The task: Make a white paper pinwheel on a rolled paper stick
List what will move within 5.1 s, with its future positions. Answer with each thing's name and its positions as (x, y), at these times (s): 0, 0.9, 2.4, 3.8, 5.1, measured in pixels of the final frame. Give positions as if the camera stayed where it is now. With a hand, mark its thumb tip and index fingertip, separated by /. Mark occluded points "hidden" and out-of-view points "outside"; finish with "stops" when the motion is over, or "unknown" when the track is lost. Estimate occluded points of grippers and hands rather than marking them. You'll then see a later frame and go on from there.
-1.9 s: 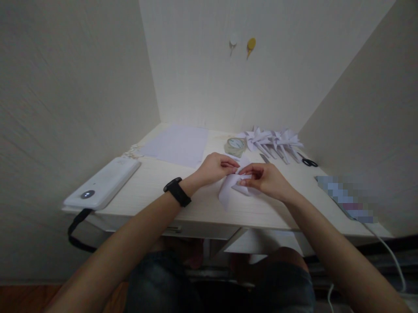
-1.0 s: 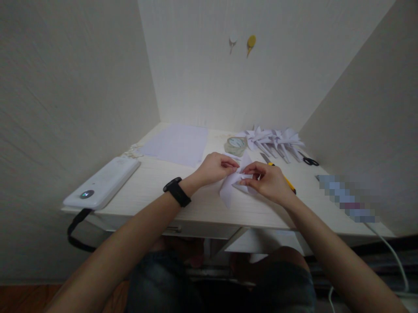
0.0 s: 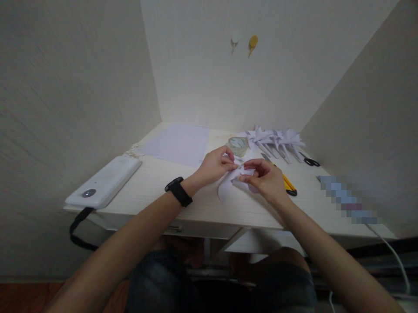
white paper pinwheel: (237, 177) (237, 175) (238, 177) (236, 176) (240, 158)
left hand: (236, 168)/(232, 161) (236, 167)/(235, 163) (243, 175)/(238, 160) (238, 171)/(236, 160) (208, 142)/(212, 146)
right hand: (237, 176)/(244, 166) (237, 176)/(243, 165) (240, 173)/(245, 164) (237, 174)/(247, 165) (251, 153)/(251, 155)

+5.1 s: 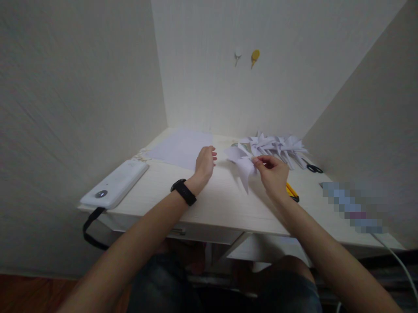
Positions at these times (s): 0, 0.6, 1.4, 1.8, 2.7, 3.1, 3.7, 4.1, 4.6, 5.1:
white paper pinwheel: (242, 163) (237, 156) (245, 157) (247, 155) (248, 153) (247, 154) (239, 164) (237, 163) (238, 165) (238, 169)
left hand: (212, 147)/(216, 151) (235, 159)/(236, 161) (244, 162)/(244, 161) (246, 163)/(246, 162) (245, 162)/(246, 160) (246, 169)/(245, 165) (233, 167)/(239, 169) (232, 163)/(235, 167) (235, 164)/(232, 170) (239, 167)/(234, 175)
right hand: (253, 158)/(254, 160) (246, 165)/(244, 165) (248, 164)/(246, 165) (249, 164)/(246, 165) (249, 164)/(246, 165) (249, 165)/(246, 166) (247, 166)/(245, 168) (246, 168)/(244, 170) (244, 171)/(243, 173) (243, 173)/(241, 175)

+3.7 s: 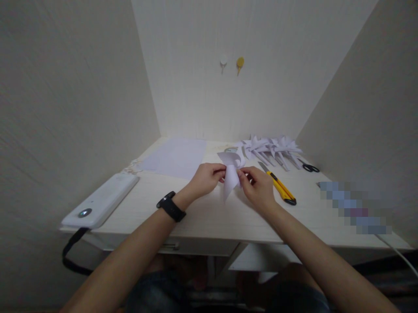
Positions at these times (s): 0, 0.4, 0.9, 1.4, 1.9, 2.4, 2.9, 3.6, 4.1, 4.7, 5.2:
white paper pinwheel: (231, 170) (229, 170) (230, 172) (230, 176) (230, 173) (232, 174) (235, 174) (239, 172) (249, 168) (258, 165) (276, 158)
left hand: (225, 174)/(232, 176) (224, 170)/(227, 174) (227, 171)/(225, 177) (231, 174)/(227, 182) (231, 175)/(225, 180) (230, 178)/(223, 183) (233, 169)/(226, 178) (233, 166)/(229, 175) (240, 162)/(238, 168) (248, 161)/(247, 165) (264, 147)/(259, 151)
right hand: (239, 172)/(238, 175) (238, 175)/(237, 176) (236, 177)/(236, 180) (235, 180)/(234, 182) (236, 179)/(234, 176) (236, 179)/(233, 179) (238, 179)/(234, 179) (245, 174)/(237, 177) (254, 168)/(248, 167) (256, 163)/(258, 165) (276, 163)/(280, 158)

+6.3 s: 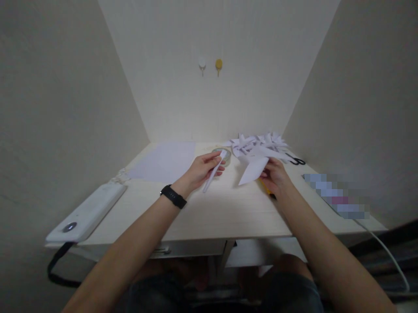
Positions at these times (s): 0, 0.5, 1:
white paper pinwheel: (258, 160) (236, 155) (235, 157)
right hand: (257, 166)/(263, 160) (236, 160)/(234, 157) (237, 163)/(232, 161)

